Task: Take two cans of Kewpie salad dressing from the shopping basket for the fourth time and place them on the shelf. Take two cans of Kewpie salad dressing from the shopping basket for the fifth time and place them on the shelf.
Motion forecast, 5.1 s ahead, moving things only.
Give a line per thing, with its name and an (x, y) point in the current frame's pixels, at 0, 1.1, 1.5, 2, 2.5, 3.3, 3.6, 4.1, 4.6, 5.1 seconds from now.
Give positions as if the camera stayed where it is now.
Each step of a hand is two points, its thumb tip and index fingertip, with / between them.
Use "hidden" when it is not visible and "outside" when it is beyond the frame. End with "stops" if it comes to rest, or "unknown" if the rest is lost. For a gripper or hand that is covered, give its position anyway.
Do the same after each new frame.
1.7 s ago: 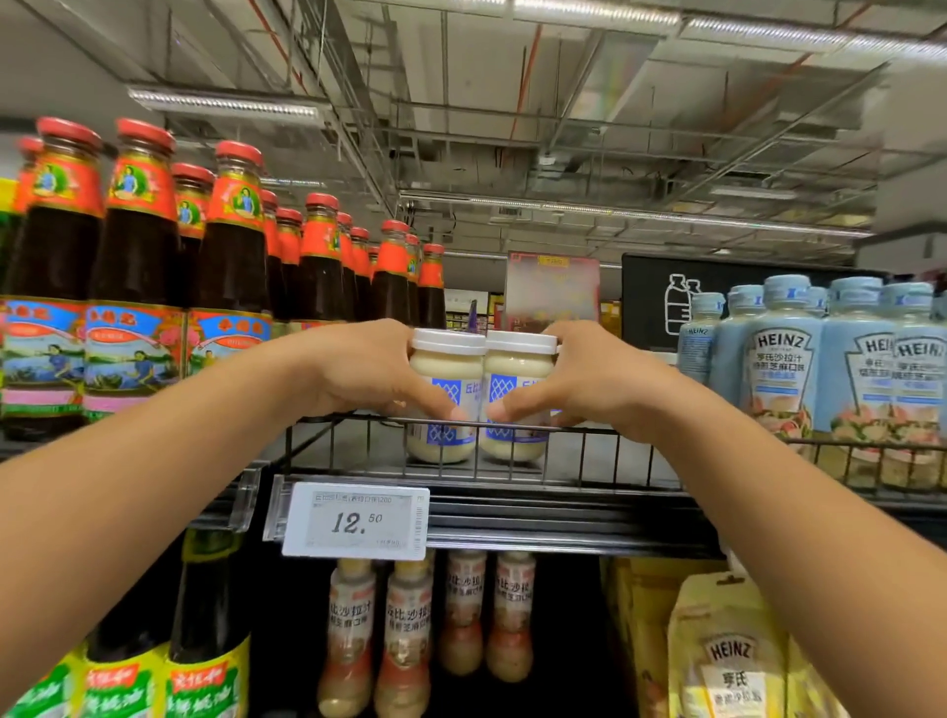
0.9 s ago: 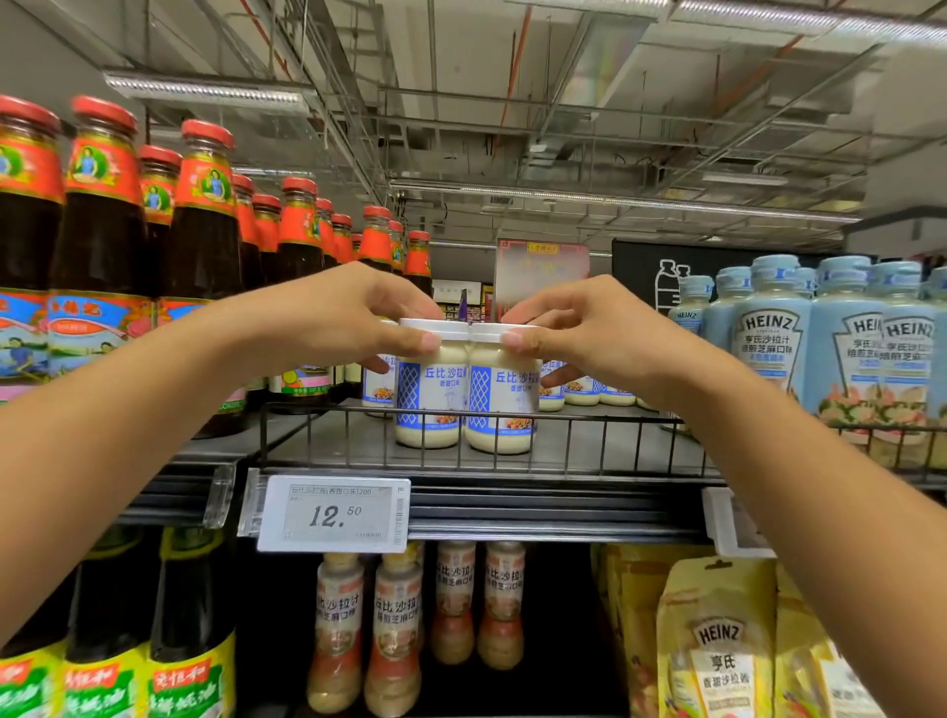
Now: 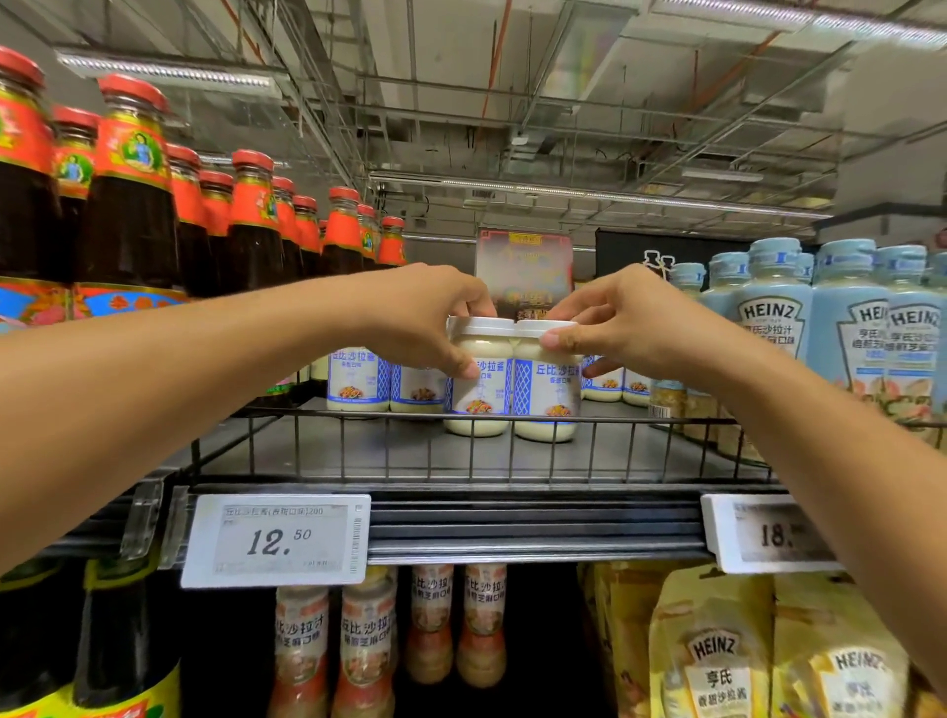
left hand: (480, 377)/(490, 325) (469, 384)/(487, 317) (430, 407)/(483, 321) (482, 370)/(499, 289) (521, 363)/(517, 320) outside unknown
right hand: (541, 338)/(543, 338) (523, 342)/(538, 325) (527, 347)/(535, 324) (521, 357)/(530, 300) (514, 352)/(526, 319) outside unknown

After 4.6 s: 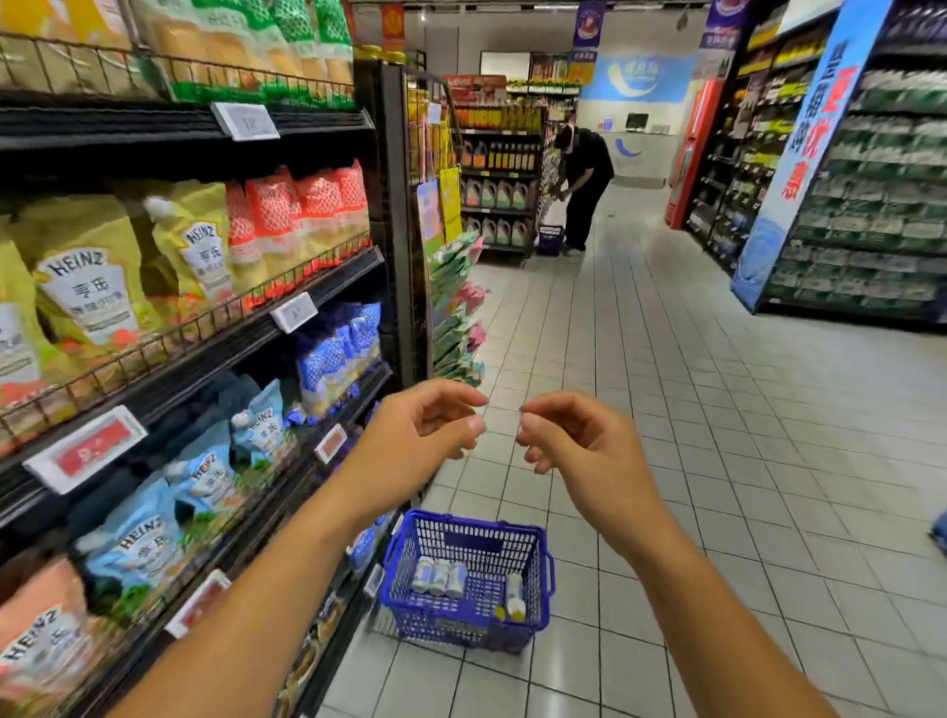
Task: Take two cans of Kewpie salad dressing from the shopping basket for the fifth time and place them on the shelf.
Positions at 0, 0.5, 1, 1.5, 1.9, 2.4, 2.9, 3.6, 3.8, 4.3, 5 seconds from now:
Kewpie dressing jar with white lid and blue label: (457, 579) (457, 579) (457, 579) (457, 579) (457, 579) (457, 579) (458, 574) (464, 585) (466, 576) (481, 518) (476, 394)
Kewpie dressing jar with white lid and blue label: (513, 586) (513, 586) (513, 586) (513, 586) (513, 586) (513, 586) (510, 585) (506, 586) (507, 574) (509, 520) (502, 391)
left hand: (478, 421)/(486, 405) (476, 372)/(480, 360) (490, 379)/(494, 368) (498, 405)/(501, 398) (484, 458)/(486, 457) (456, 554)/(458, 552) (463, 576)/(449, 569) (473, 588)/(455, 580) (475, 579)/(460, 572) (490, 524)/(481, 515) (487, 402)/(478, 394)
right hand: (522, 417)/(518, 411) (502, 370)/(500, 367) (513, 382)/(511, 380) (520, 410)/(516, 408) (519, 476)/(514, 473) (504, 556)/(504, 557) (503, 587)/(520, 587) (497, 588)/(513, 586) (498, 577)/(512, 573) (500, 523)/(514, 519) (493, 396)/(504, 388)

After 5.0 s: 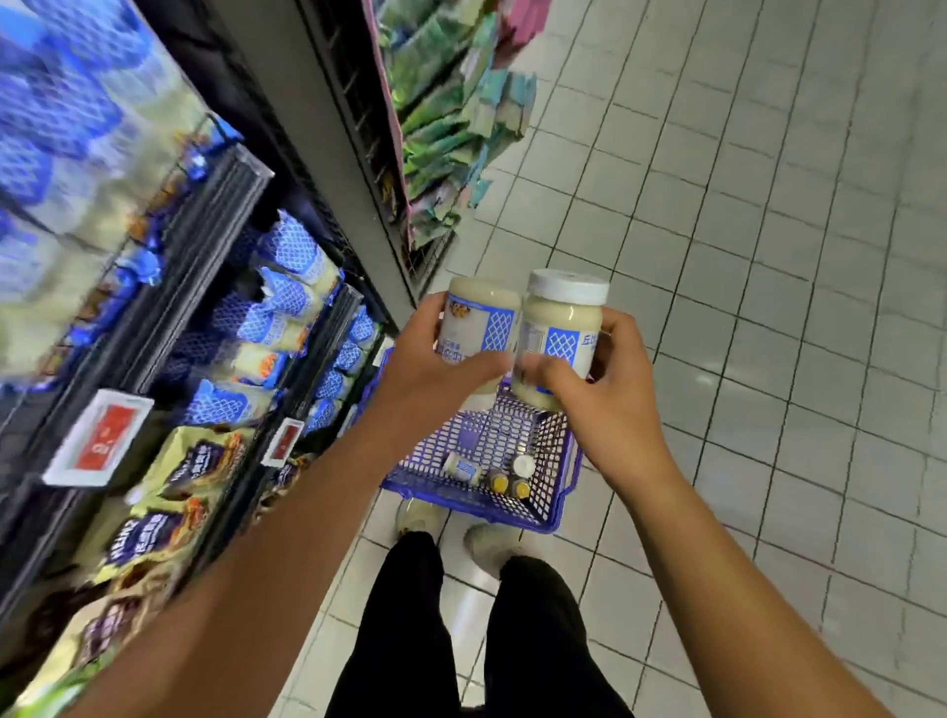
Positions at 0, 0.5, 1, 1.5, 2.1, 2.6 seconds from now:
Kewpie dressing jar with white lid and blue label: (478, 338) outside hidden hidden hidden hidden
Kewpie dressing jar with white lid and blue label: (558, 339) (215, 423) hidden hidden hidden hidden
left hand: (505, 359)/(487, 313) outside unknown
right hand: (525, 359)/(566, 320) (158, 543)/(172, 363) unknown

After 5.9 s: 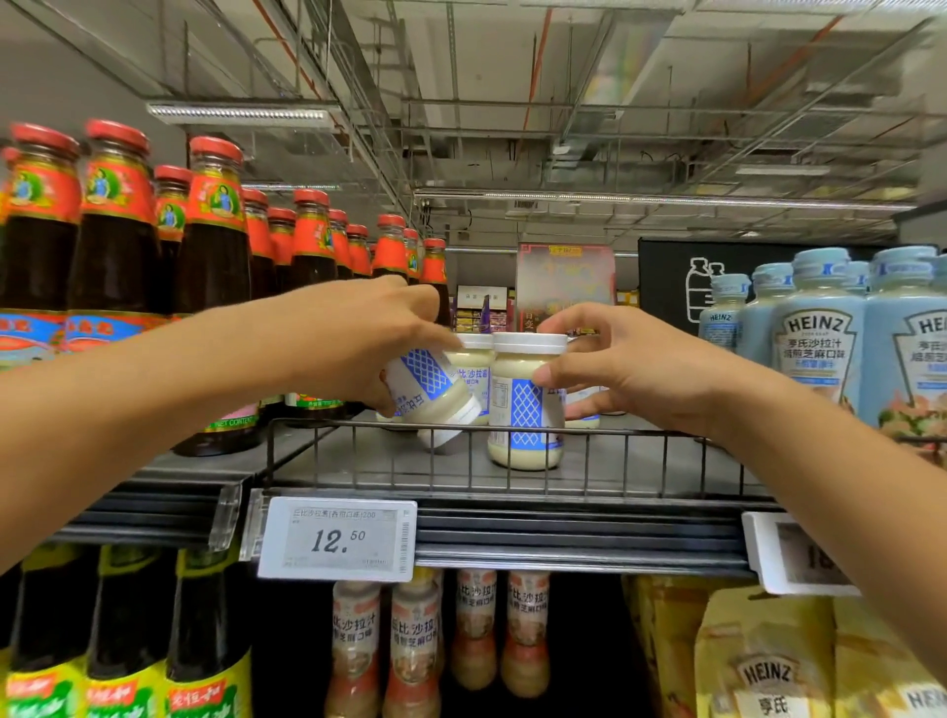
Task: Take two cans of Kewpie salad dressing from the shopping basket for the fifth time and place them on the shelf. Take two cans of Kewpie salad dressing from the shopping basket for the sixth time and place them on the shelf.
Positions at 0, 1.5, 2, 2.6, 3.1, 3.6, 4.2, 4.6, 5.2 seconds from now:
Kewpie dressing jar with white lid and blue label: (428, 392) (411, 393) (379, 388) (370, 386) (366, 386) (366, 396) (366, 396) hidden hidden
Kewpie dressing jar with white lid and blue label: (527, 400) (485, 396) (452, 389) (447, 387) (444, 387) (443, 389) (443, 389) hidden hidden
left hand: (395, 421)/(451, 354) (418, 386)/(438, 336) (385, 384)/(404, 335) (380, 379)/(396, 332) (382, 378)/(392, 329) (434, 341)/(440, 317) (794, 399)/(806, 371) unknown
right hand: (533, 381)/(529, 341) (472, 414)/(487, 346) (450, 405)/(461, 347) (441, 401)/(458, 342) (438, 397)/(454, 330) (447, 363)/(466, 332) (792, 445)/(784, 403) unknown

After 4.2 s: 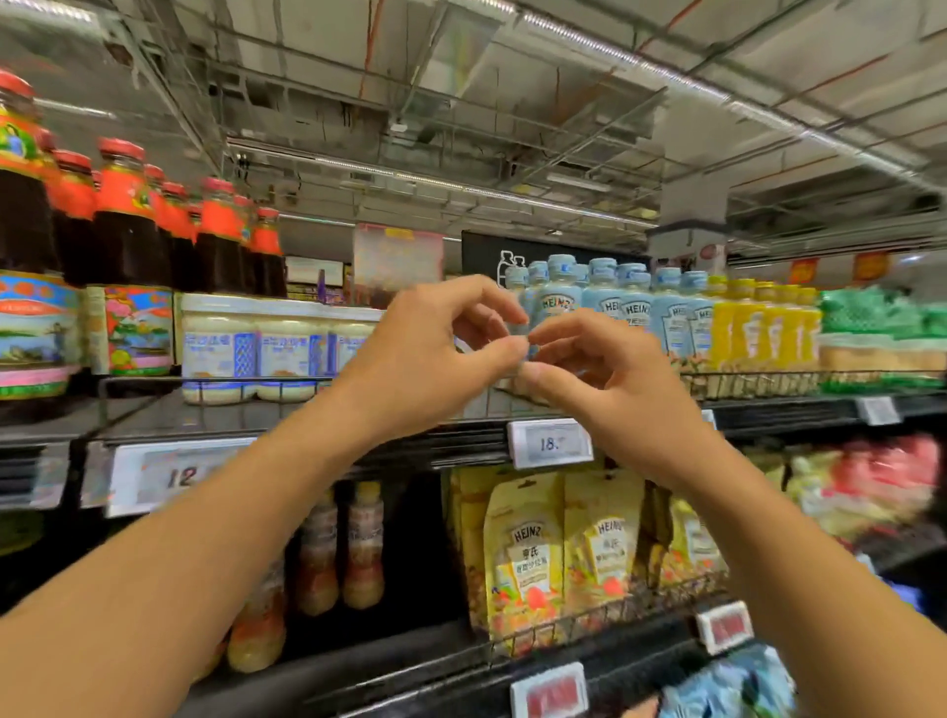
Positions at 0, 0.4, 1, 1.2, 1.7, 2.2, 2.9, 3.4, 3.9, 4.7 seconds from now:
left hand: (523, 343)/(527, 326) (856, 468)/(856, 454) outside outside outside outside outside outside outside outside
right hand: (520, 369)/(520, 347) (897, 504)/(898, 476) outside outside outside outside outside outside outside outside

